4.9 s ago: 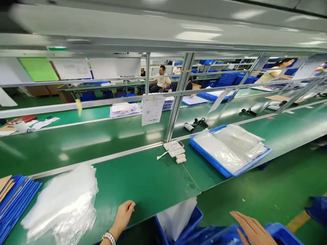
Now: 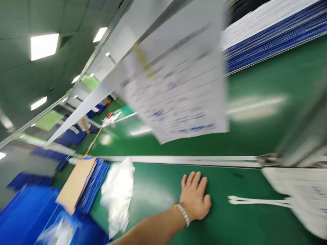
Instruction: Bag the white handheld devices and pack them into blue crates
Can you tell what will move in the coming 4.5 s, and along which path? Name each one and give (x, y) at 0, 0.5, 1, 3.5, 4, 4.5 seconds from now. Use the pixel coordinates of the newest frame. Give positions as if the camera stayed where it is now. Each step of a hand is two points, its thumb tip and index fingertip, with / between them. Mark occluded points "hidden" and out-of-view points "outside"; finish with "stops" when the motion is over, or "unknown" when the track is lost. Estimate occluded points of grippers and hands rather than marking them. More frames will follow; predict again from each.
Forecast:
white and black handheld scanner: hidden hidden (140, 222) outside outside outside
clear plastic bag: hidden (116, 204) (121, 203) outside outside outside
left hand: (210, 198)/(207, 179) (127, 206)/(124, 205) (122, 209)/(124, 212) outside outside outside

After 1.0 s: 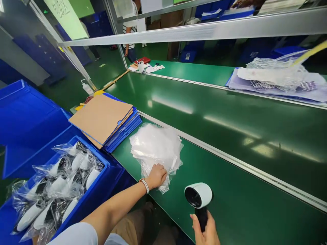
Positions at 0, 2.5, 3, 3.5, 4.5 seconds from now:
white and black handheld scanner: (199, 200) (32, 218) (26, 217) stops
clear plastic bag: (157, 163) (34, 219) (26, 219) (29, 216) (29, 216)
left hand: (166, 173)/(165, 175) outside outside/(51, 238) outside/(46, 238) (93, 145)/(98, 145)
right hand: (191, 209)/(198, 203) (30, 236)/(32, 234) (33, 217)/(22, 220) (105, 143)/(102, 135) (102, 132)/(99, 133)

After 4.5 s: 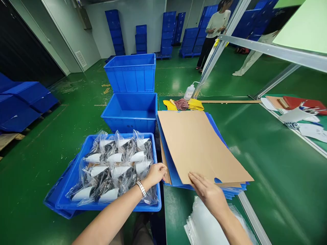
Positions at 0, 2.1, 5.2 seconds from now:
blue crate of bagged scanners: (112, 171) (112, 171) (56, 172)
blue divider sheet: (176, 176) (114, 172) (56, 171)
brown cardboard sheet: (200, 145) (196, 127) (196, 127)
left hand: (165, 168)/(168, 171) (76, 189)/(76, 187) (22, 214)/(25, 221)
right hand: (193, 181)/(187, 174) (131, 176)/(133, 164) (79, 150)/(81, 149)

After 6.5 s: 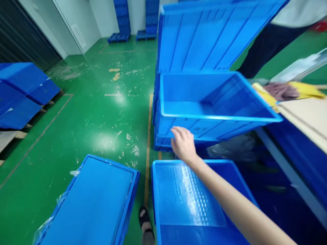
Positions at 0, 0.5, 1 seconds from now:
empty blue crate: (215, 105) (229, 107) (240, 179)
right hand: (171, 140)/(167, 131) (210, 115)/(212, 114) outside/(242, 244)

